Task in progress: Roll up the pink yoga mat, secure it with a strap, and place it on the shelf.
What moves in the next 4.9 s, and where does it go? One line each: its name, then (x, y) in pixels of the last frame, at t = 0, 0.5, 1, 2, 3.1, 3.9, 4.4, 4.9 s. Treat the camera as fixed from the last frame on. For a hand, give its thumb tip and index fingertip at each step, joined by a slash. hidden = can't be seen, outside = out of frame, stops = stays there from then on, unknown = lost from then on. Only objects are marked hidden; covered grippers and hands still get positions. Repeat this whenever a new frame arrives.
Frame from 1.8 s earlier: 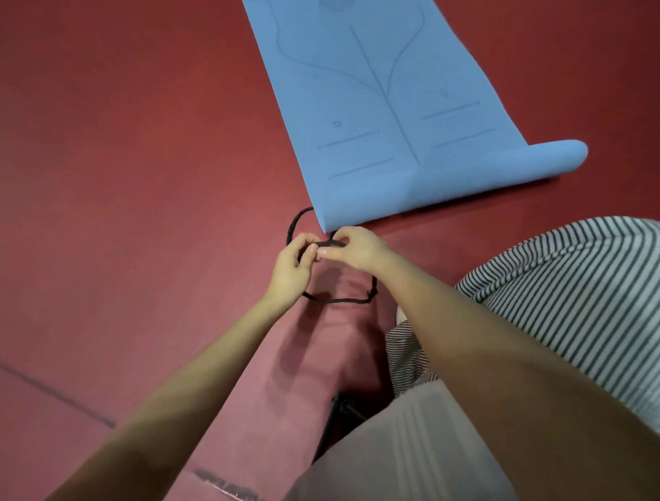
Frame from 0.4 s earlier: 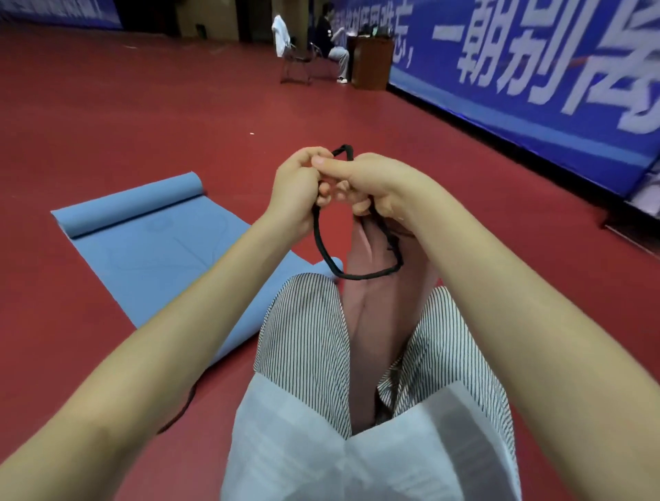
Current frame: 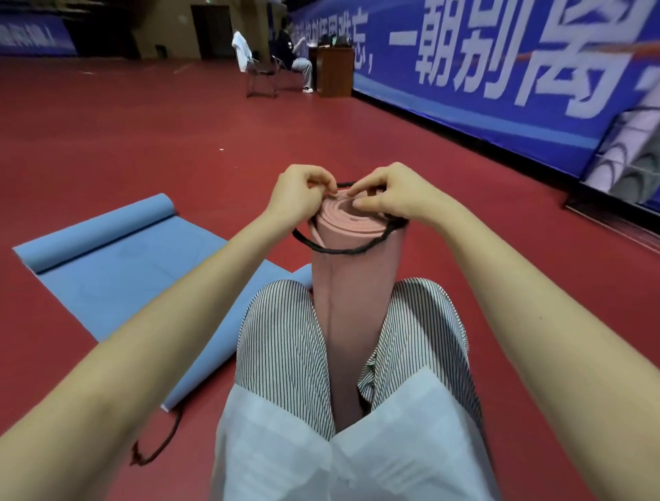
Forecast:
black loop strap: (349, 229) (355, 213) (357, 215) (361, 302) (349, 296) (351, 302) (351, 309) (356, 319)
left hand: (315, 191)/(335, 192) (311, 192)/(340, 191) (298, 223)/(307, 220) (348, 303)/(318, 313) (346, 298)/(317, 308) (340, 297)/(330, 306) (347, 306)/(319, 266) (351, 322)/(344, 289)
right hand: (355, 206)/(344, 198) (362, 182)/(386, 209) (397, 175)/(400, 222) (372, 293)/(393, 305) (358, 288)/(383, 304) (351, 297)/(387, 258) (353, 298)/(383, 255) (359, 319)/(385, 280)

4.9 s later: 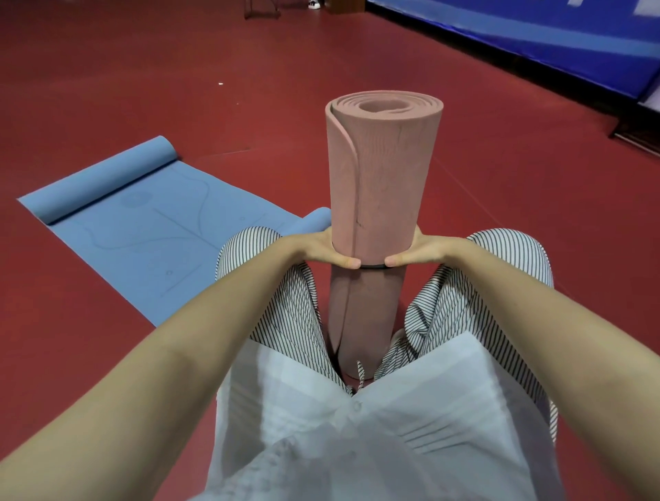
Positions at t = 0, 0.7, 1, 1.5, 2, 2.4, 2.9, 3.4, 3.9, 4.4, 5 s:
pink yoga mat: (373, 246) (375, 228) (379, 188) (405, 108) outside outside outside outside outside outside outside
black loop strap: (371, 267) (372, 251) (378, 213) (404, 150) outside outside outside outside outside outside outside
left hand: (366, 270)/(358, 234) (367, 244)/(343, 200) (381, 191)/(357, 174) (412, 122)/(393, 131) outside outside outside outside outside outside outside
right hand: (376, 267)/(404, 222) (378, 243)/(404, 212) (377, 201)/(394, 192) (408, 134)/(419, 142) outside/(544, 0) outside outside outside outside outside outside

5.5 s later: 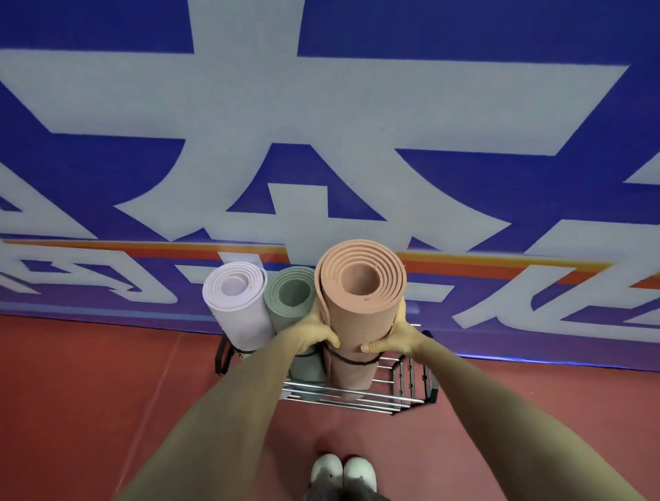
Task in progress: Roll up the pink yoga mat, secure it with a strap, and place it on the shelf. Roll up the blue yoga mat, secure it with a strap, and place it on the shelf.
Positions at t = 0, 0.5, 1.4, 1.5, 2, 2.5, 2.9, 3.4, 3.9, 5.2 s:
pink yoga mat: (357, 325) (360, 313) (359, 322) (360, 327) (357, 334) (355, 345) (350, 363) (348, 362) (364, 350) (366, 370)
black loop strap: (355, 362) (352, 345) (356, 353) (356, 360) (351, 368) hidden hidden hidden hidden (375, 463)
left hand: (341, 352)/(331, 307) (343, 331)/(334, 286) (345, 340)/(334, 297) (344, 345)/(334, 300) (352, 355)/(326, 285) (345, 368)/(346, 344) (334, 372)/(338, 347) (337, 373)/(330, 362) (346, 368)/(338, 363) outside
right hand: (359, 353)/(390, 295) (364, 332)/(384, 286) (365, 342)/(385, 296) (363, 349)/(386, 303) (360, 368)/(378, 333) (365, 340)/(374, 323) (362, 378)/(370, 350) (363, 373)/(373, 351) (356, 372)/(361, 361) outside

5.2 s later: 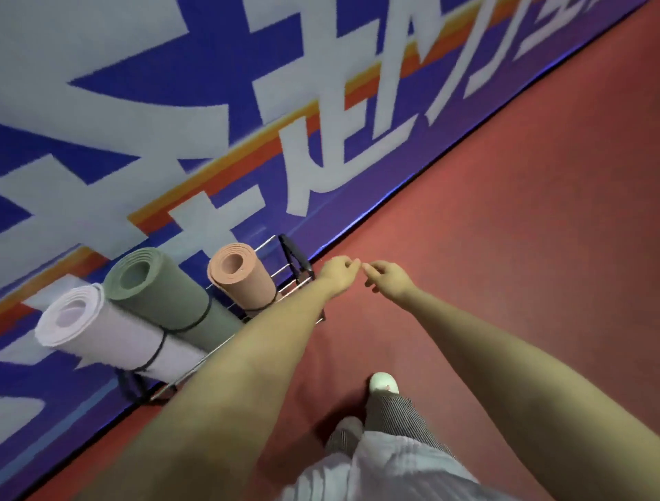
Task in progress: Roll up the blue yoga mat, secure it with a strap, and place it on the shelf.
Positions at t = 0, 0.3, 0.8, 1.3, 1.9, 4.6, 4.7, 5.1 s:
left hand: (357, 260)/(352, 274) (529, 283)/(517, 299) outside outside unknown
right hand: (363, 266)/(365, 281) (539, 294)/(526, 305) outside outside unknown

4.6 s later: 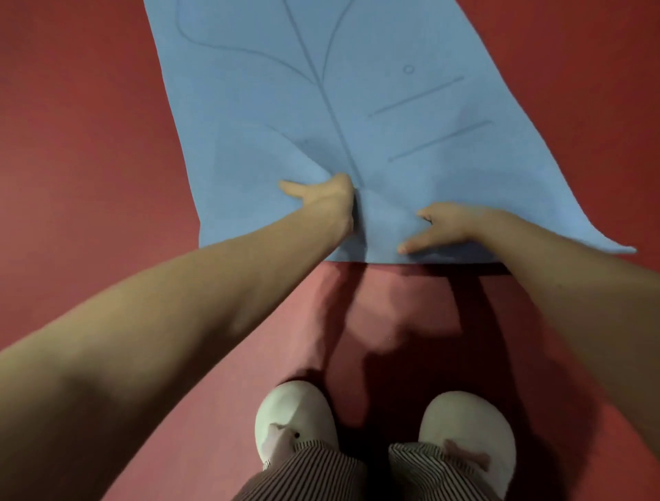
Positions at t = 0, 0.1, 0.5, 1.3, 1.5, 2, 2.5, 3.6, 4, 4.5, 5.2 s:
blue yoga mat: (335, 108) (340, 114) (335, 140) (304, 161) (307, 179) (314, 197) (315, 192) (317, 202) (317, 201) (321, 206) (317, 213)
right hand: (398, 254)/(408, 245) (400, 279)/(416, 270) (373, 313)/(386, 293) (328, 338)/(336, 302) (326, 348)/(327, 321) (332, 357)/(335, 340) (329, 332)/(332, 335) (336, 333)/(356, 322) (354, 334)/(382, 324) (351, 322)/(388, 324) (346, 332)/(365, 322)

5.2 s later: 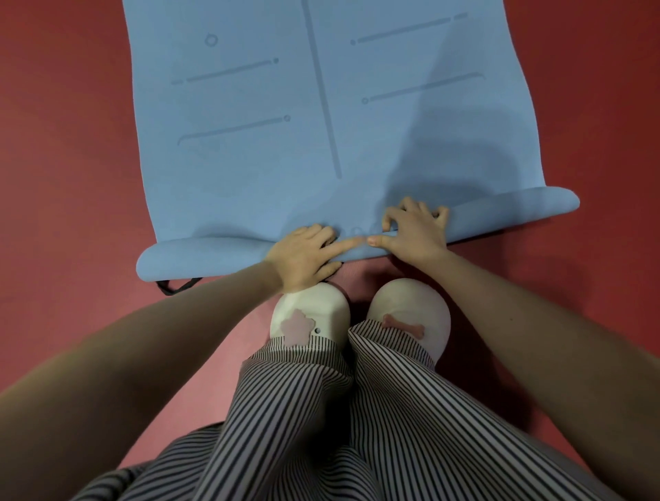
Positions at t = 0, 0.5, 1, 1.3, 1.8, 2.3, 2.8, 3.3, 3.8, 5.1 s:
blue yoga mat: (332, 114) (330, 117) (329, 116) (329, 116) (309, 122) (308, 128) (310, 124) (310, 124) (307, 118) (308, 128)
left hand: (342, 260)/(354, 231) (346, 259)/(362, 233) (345, 258)/(358, 231) (350, 254)/(358, 232) (322, 254)/(336, 234) (322, 257)/(335, 236) (323, 254)/(332, 233) (322, 254)/(333, 232) (321, 250)/(336, 236) (263, 251)/(252, 262)
right hand: (366, 235)/(385, 226) (394, 243)/(432, 238) (389, 225)/(424, 235) (394, 233)/(418, 231) (384, 241)/(402, 238) (393, 238)/(433, 240) (399, 229)/(427, 212) (403, 224)/(421, 224) (390, 266)/(398, 232) (351, 246)/(364, 232)

